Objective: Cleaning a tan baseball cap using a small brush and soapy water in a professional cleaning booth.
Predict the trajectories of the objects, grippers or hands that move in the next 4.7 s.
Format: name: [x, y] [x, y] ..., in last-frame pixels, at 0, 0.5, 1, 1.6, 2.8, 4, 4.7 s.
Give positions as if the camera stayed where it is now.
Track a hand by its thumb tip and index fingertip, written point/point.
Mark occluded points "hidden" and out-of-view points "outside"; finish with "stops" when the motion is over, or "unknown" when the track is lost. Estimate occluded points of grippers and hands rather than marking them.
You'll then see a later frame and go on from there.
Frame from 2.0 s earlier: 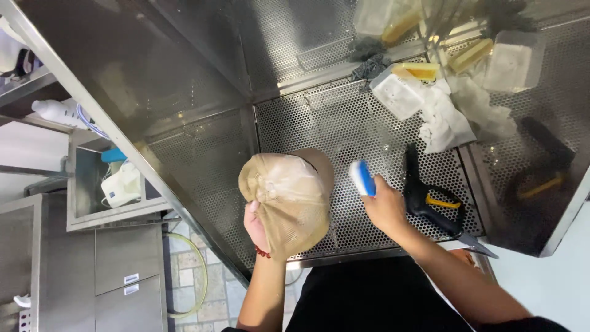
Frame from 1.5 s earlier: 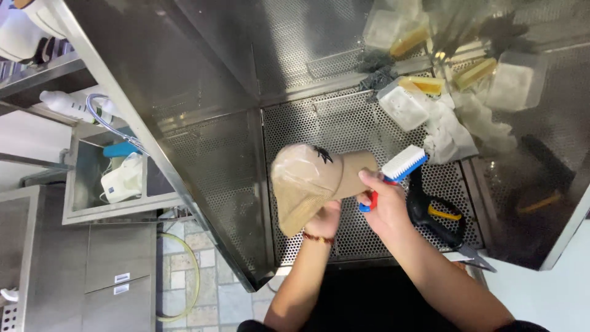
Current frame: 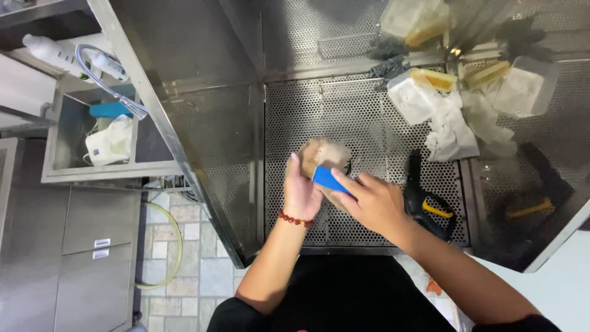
tan baseball cap: [324, 166] [326, 163] [337, 179] [335, 174] [336, 189] [339, 192] [299, 148]
blue scrub brush with white bristles: [330, 180] [343, 155] [344, 161] [376, 152] [392, 173] [359, 170] [338, 185]
left hand: [291, 156]/[316, 145] [323, 185]/[323, 156] [325, 189]/[330, 160] [329, 195]/[331, 163] [330, 215]/[318, 161] [327, 203]/[323, 158] [307, 169]/[302, 143]
right hand: [337, 195]/[333, 170] [346, 181]/[349, 158] [352, 183]/[348, 165] [387, 151]/[403, 141] [407, 143]/[424, 152] [372, 146]/[380, 156] [349, 186]/[364, 197]

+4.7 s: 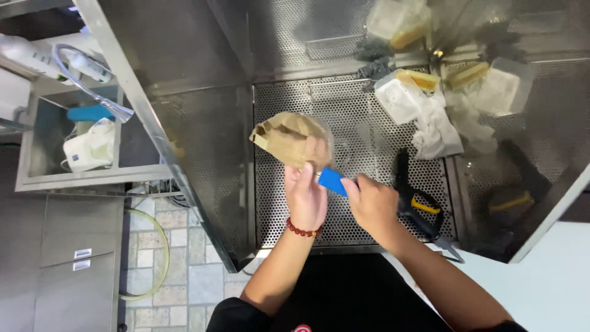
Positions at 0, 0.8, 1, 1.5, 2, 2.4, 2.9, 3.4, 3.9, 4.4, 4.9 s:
tan baseball cap: [295, 145] [315, 155] [348, 181] [357, 173] [330, 186] [339, 180] [340, 188] [342, 188] [351, 192] [354, 194] [361, 200]
blue scrub brush with white bristles: [333, 182] [380, 185] [407, 144] [396, 95] [394, 97] [408, 96] [335, 161] [344, 155] [345, 153] [355, 153] [341, 165]
left hand: [304, 166]/[297, 140] [299, 159]/[299, 143] [299, 162]/[301, 161] [341, 163]/[341, 157] [300, 186]/[303, 179] [315, 194]/[315, 182] [315, 189]/[319, 170] [312, 188]/[318, 170] [319, 188]/[327, 175] [325, 186]/[332, 179] [333, 186]/[340, 178]
right hand: [344, 182]/[359, 192] [368, 190]/[373, 177] [386, 162]/[392, 157] [393, 116]/[400, 115] [394, 106]/[402, 104] [407, 104]/[415, 107] [342, 170]/[335, 154] [351, 157]/[348, 142] [353, 150]/[351, 137] [353, 157]/[372, 148] [348, 160]/[375, 156]

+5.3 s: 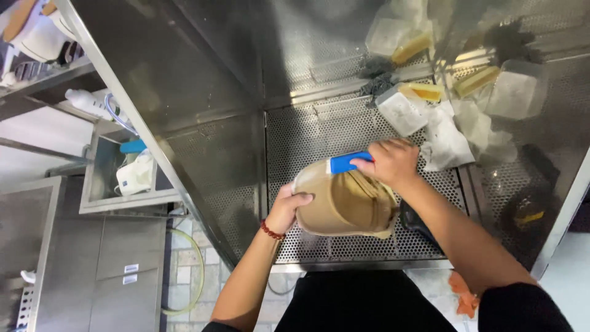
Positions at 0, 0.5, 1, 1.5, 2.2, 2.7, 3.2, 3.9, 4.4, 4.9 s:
tan baseball cap: [344, 199] [331, 199] [337, 213] [324, 215] [336, 217] [336, 209] [343, 205] [357, 200] [316, 155] [311, 158]
blue scrub brush with white bristles: [347, 163] [352, 160] [306, 187] [323, 181] [319, 184] [333, 181] [335, 186] [319, 224] [318, 184] [331, 160]
left hand: [313, 197]/[321, 181] [301, 197]/[309, 177] [310, 200]/[320, 183] [297, 205]/[310, 186] [309, 205]/[320, 193] [311, 206]/[317, 191] [321, 212]/[323, 191] [325, 195]/[331, 188] [306, 183]/[303, 178] [319, 186]/[303, 176]
right hand: [344, 168]/[372, 165] [362, 155]/[388, 158] [321, 179]/[349, 177] [327, 179]/[352, 179] [324, 182]/[346, 178] [338, 180]/[361, 175] [329, 189]/[355, 188] [322, 223]/[339, 205] [331, 200]/[332, 178] [336, 183]/[334, 164]

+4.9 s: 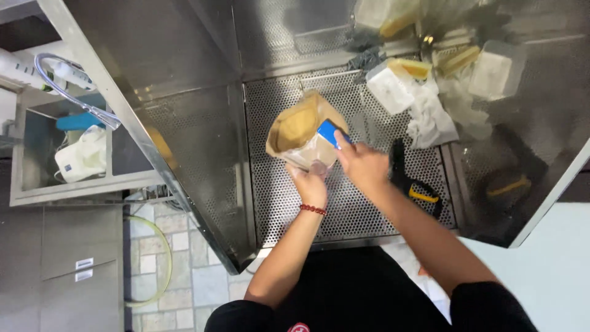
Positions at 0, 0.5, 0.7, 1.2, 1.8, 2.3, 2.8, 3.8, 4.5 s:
tan baseball cap: [306, 133] [308, 141] [304, 149] [296, 144] [303, 152] [300, 142] [349, 185] [344, 193] [357, 179]
blue scrub brush with white bristles: [330, 134] [322, 161] [330, 151] [320, 160] [339, 126] [367, 142] [377, 140] [341, 163] [400, 86]
left hand: [317, 162]/[298, 153] [309, 166]/[295, 158] [314, 171]/[300, 164] [305, 166]/[290, 162] [321, 174]/[297, 167] [317, 167]/[291, 160] [330, 174]/[320, 157] [329, 175]/[331, 167] [333, 173]/[334, 170]
right hand: [336, 158]/[335, 138] [328, 181]/[329, 165] [337, 167]/[337, 152] [331, 177]/[331, 157] [339, 152]/[345, 131] [347, 164]/[357, 170] [367, 167]/[366, 162] [364, 149]/[373, 147] [407, 95]/[413, 90]

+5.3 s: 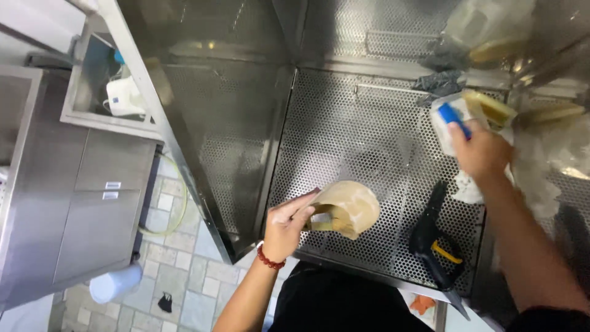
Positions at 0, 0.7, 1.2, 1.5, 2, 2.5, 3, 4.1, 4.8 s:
tan baseball cap: [343, 208] [339, 233] [334, 242] [334, 243] [334, 238] [342, 231] [346, 226] [332, 229] [333, 236]
blue scrub brush with white bristles: [452, 118] [337, 192] [334, 203] [344, 202] [345, 198] [360, 197] [363, 192] [354, 195] [350, 189]
left hand: [311, 207]/[314, 193] [325, 208]/[332, 195] [319, 214]/[336, 192] [319, 215]/[335, 192] [321, 207]/[335, 186] [324, 205]/[338, 188] [326, 201]/[337, 186] [335, 202]/[338, 179] [320, 198]/[325, 183]
right hand: [448, 129]/[463, 127] [365, 173]/[371, 182] [358, 189]/[363, 193] [356, 188]/[366, 195] [356, 184]/[366, 192] [373, 185]/[381, 193] [385, 178]/[390, 189] [378, 181]/[371, 188] [364, 178]/[378, 187]

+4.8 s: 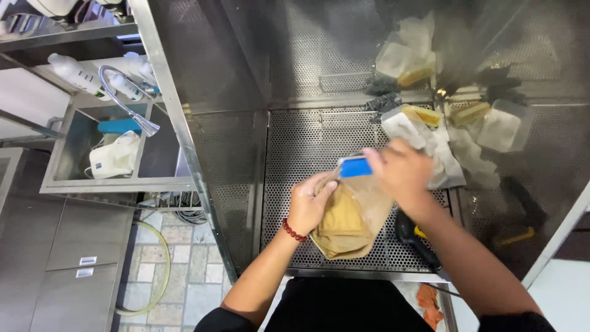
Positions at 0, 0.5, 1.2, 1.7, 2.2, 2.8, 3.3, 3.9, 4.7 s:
tan baseball cap: [351, 214] [355, 223] [358, 213] [355, 214] [360, 224] [359, 227] [353, 221] [352, 210] [355, 202]
blue scrub brush with white bristles: [355, 167] [348, 171] [347, 172] [340, 196] [360, 190] [338, 204] [344, 186] [374, 160] [339, 191]
left hand: [332, 183]/[332, 171] [328, 186]/[334, 175] [330, 190]/[338, 178] [328, 196]/[337, 182] [342, 201]/[347, 186] [335, 202]/[343, 185] [329, 202]/[335, 187] [328, 201]/[332, 188] [335, 189]/[340, 176]
right hand: [364, 153]/[376, 159] [351, 151]/[368, 166] [358, 152]/[371, 164] [374, 154]/[377, 162] [378, 160]/[389, 174] [364, 162]/[376, 173] [366, 154]/[375, 168] [388, 141]/[394, 159] [360, 157]/[376, 164]

